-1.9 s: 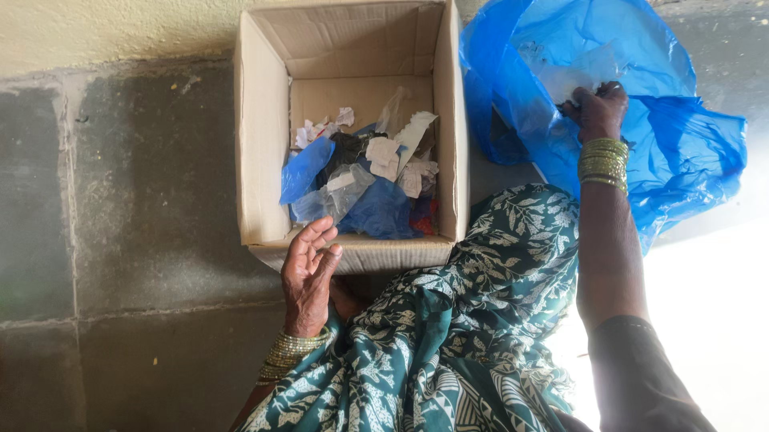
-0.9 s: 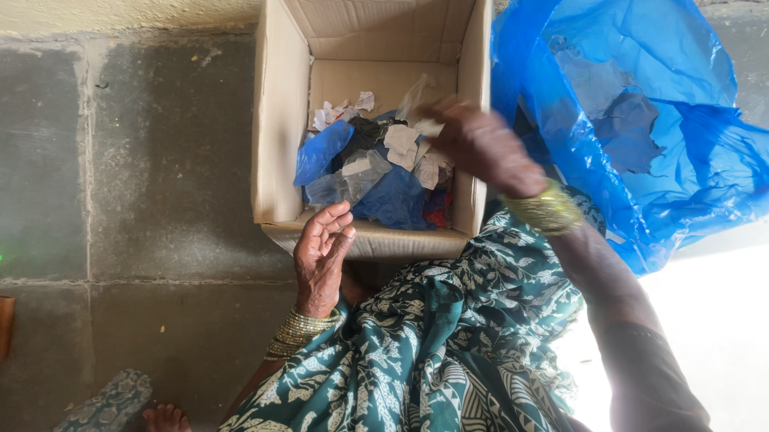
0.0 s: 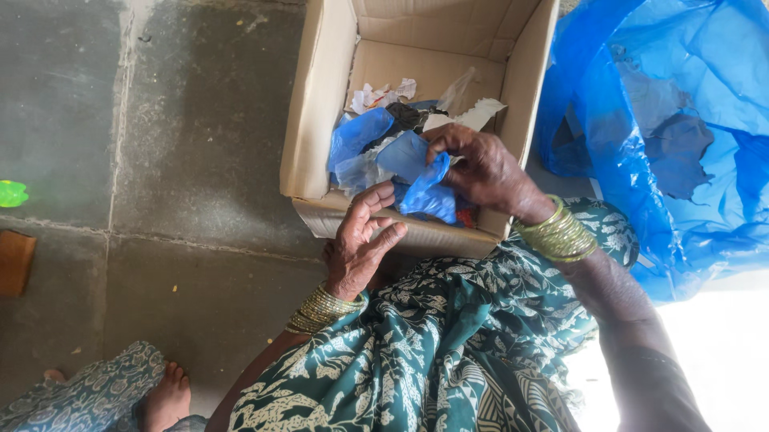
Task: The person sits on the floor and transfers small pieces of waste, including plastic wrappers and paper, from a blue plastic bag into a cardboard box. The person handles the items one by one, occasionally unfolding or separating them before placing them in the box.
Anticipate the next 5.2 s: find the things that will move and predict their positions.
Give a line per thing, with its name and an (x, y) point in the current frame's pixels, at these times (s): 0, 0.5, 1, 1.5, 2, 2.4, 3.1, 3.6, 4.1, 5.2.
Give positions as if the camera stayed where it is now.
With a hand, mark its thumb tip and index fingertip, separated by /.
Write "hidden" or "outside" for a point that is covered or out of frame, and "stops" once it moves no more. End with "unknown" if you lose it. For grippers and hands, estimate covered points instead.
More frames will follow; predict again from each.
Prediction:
crumpled blue plastic piece: (425, 186) (441, 192) (703, 109) hidden hidden hidden hidden hidden hidden hidden
bright blue plastic strip: (359, 132) (359, 132) (359, 132) (359, 132) (359, 132) (359, 132) (419, 105) (429, 137) (494, 116) hidden
crumpled clear plastic film: hidden hidden hidden hidden hidden hidden (384, 152) (367, 205) (373, 205) (378, 207)
torn grey-white foil wrapper: hidden hidden hidden hidden hidden hidden hidden hidden (435, 208) (456, 207)
left hand: (403, 229)/(389, 189) (395, 223)/(377, 182) (386, 216)/(373, 183) (381, 216)/(370, 187) (380, 216)/(371, 187) (376, 213)/(367, 184) (394, 221)/(361, 174) (392, 215)/(381, 198) (393, 218)/(385, 201) (400, 220)/(397, 210)
right hand: (430, 175)/(430, 161) (487, 187)/(458, 165) (724, 120)/(709, 93) (647, 129)/(638, 112) (480, 100)/(470, 83) (397, 155)/(386, 141) (424, 167)/(433, 156) (441, 193)/(442, 180) (503, 159)/(501, 147) (652, 110)/(683, 84)

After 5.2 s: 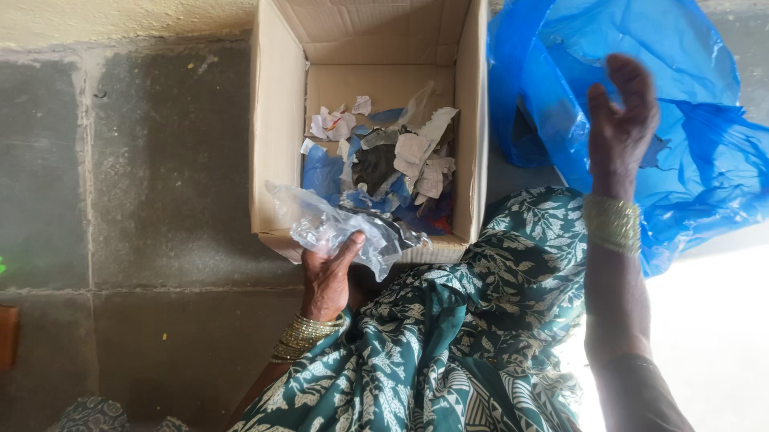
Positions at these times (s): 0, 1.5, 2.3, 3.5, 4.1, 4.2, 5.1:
crumpled clear plastic film: (336, 228) (348, 208) (401, 150) hidden hidden hidden hidden
torn grey-white foil wrapper: (387, 224) hidden (412, 197) (412, 197) (403, 194) (390, 196) (618, 86)
left hand: (359, 237)/(357, 227) (352, 234)/(350, 222) (343, 231)/(344, 215) (346, 233)/(346, 218) (342, 232)/(345, 220) (343, 232)/(345, 219) (346, 233)/(338, 210)
right hand: (587, 91)/(609, 62) (404, 267)/(381, 201) (463, 161)/(450, 158) (522, 120)/(531, 88) (391, 153)/(389, 156) (390, 160)/(387, 160) (670, 100)/(667, 84)

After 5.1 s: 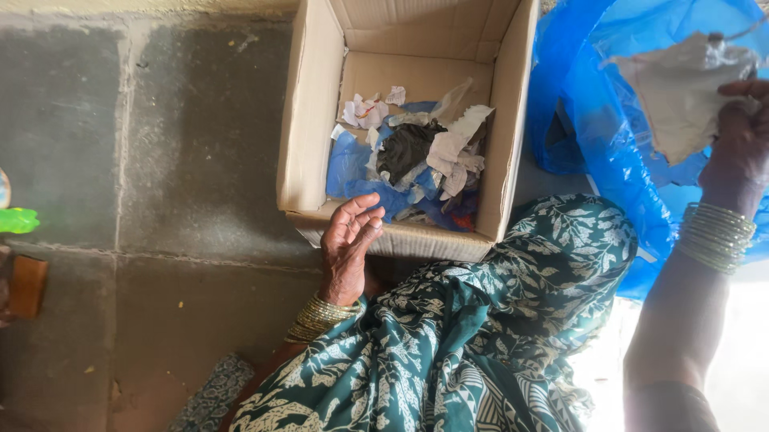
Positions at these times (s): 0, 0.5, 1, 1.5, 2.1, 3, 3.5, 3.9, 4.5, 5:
torn grey-white foil wrapper: (679, 94) (668, 124) (668, 124) (668, 124) (668, 124) (668, 124) (668, 124) (668, 124) (668, 124) hidden
white wrapper with dark back: (405, 150) (405, 150) (401, 145) (387, 137) (398, 202) (424, 207) (678, 66) (639, 76) hidden hidden
large bubble wrap piece: hidden hidden hidden hidden hidden (371, 208) (383, 213) (386, 216) (392, 216) (687, 59)
left hand: (378, 222)/(371, 199) (376, 222)/(371, 201) (371, 223)/(366, 200) (376, 224)/(370, 198) (378, 222)/(356, 190) (360, 217)/(355, 204) (363, 221)/(359, 204) (366, 222)/(364, 206) (371, 224)/(369, 210) (367, 220)/(360, 202)
right hand: (726, 115)/(725, 98) (665, 131)/(687, 110) (401, 164)/(374, 151) (409, 136)/(406, 127) (423, 188)/(417, 196) (441, 197)/(437, 193) (713, 81)/(751, 53) (627, 122)/(638, 91) (551, 142)/(566, 98) (707, 94)/(715, 78)

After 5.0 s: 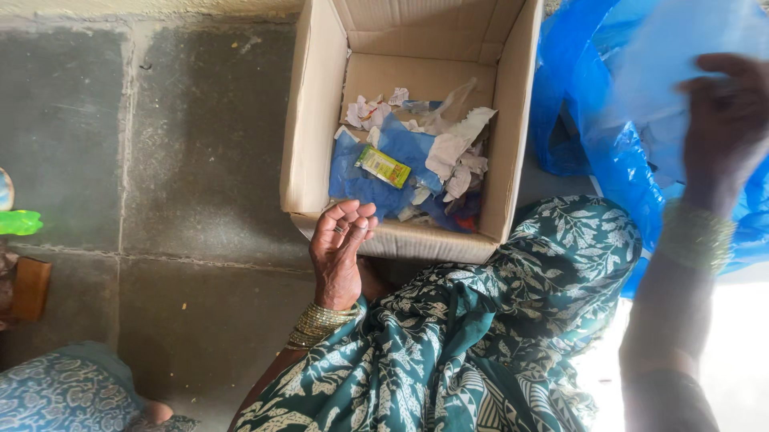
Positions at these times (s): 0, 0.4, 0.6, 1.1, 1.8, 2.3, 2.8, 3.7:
wide blue plastic scrap: (406, 146) (406, 146) (406, 146) (389, 139) (395, 156) (614, 76) hidden hidden
left hand: (363, 221)/(356, 203) (361, 220)/(356, 207) (361, 220)/(357, 205) (360, 221)/(354, 207) (379, 224)/(359, 189) (375, 222)/(361, 194) (373, 221)/(365, 200) (368, 220)/(361, 199)
right hand: (698, 95)/(706, 79) (657, 148)/(671, 126) (650, 107)/(668, 78) (399, 150)/(397, 122) (420, 176)/(409, 171) (642, 73)/(652, 59) (629, 138)/(626, 134) (397, 146)/(400, 134)

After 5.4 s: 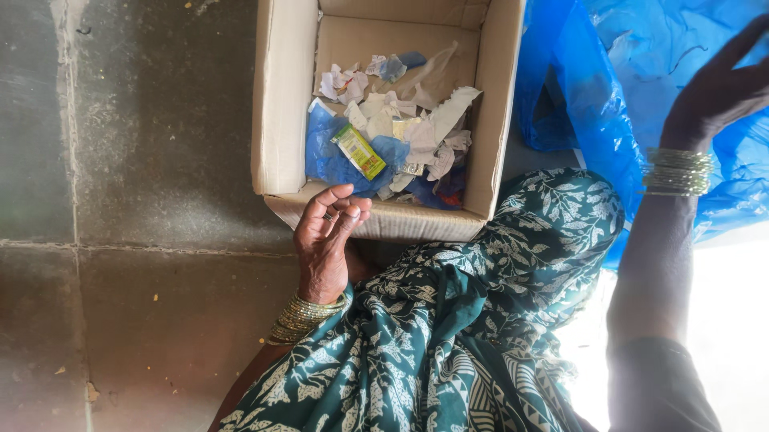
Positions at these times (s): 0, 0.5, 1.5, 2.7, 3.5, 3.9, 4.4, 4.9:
shiny silver foil piece: hidden hidden (411, 142) (645, 65) (622, 71) hidden hidden hidden
small white wrapper scrap: hidden hidden hidden (623, 110) (643, 93) (714, 83) (661, 98) (661, 98)
pointed blue plastic scrap: (389, 152) (389, 152) (389, 152) (389, 152) (389, 152) (389, 152) (389, 152) (388, 132)

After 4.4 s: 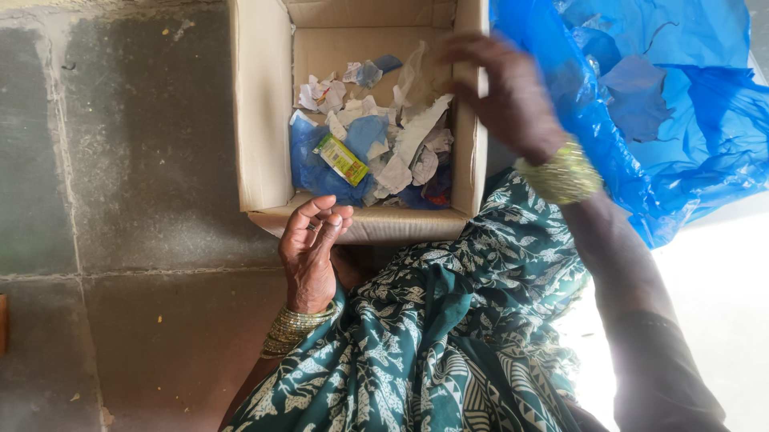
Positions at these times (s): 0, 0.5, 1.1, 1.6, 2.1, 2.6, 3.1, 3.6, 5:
pointed blue plastic scrap: (367, 134) (355, 124) (341, 111) (339, 145) (584, 42) hidden hidden hidden hidden
silvery white wrapper piece: hidden hidden (374, 186) (362, 221) (357, 221) (363, 227) (536, 81) (617, 73) (617, 73)
small bubble wrap piece: hidden hidden (359, 160) (356, 182) (347, 179) (355, 187) (352, 197) (363, 197) hidden
left hand: (336, 218)/(332, 200) (331, 217)/(326, 198) (352, 219)/(337, 192) (344, 217)/(337, 200) (335, 219)/(329, 201) (344, 219)/(333, 211) stops
right hand: (452, 92)/(448, 66) (367, 141)/(361, 137) (376, 172)/(373, 167) (383, 181)/(377, 175) (619, 43)/(620, 37) (494, 147)/(505, 117) (575, 83)/(580, 83) (527, 127)/(535, 102) (392, 156)/(376, 114)

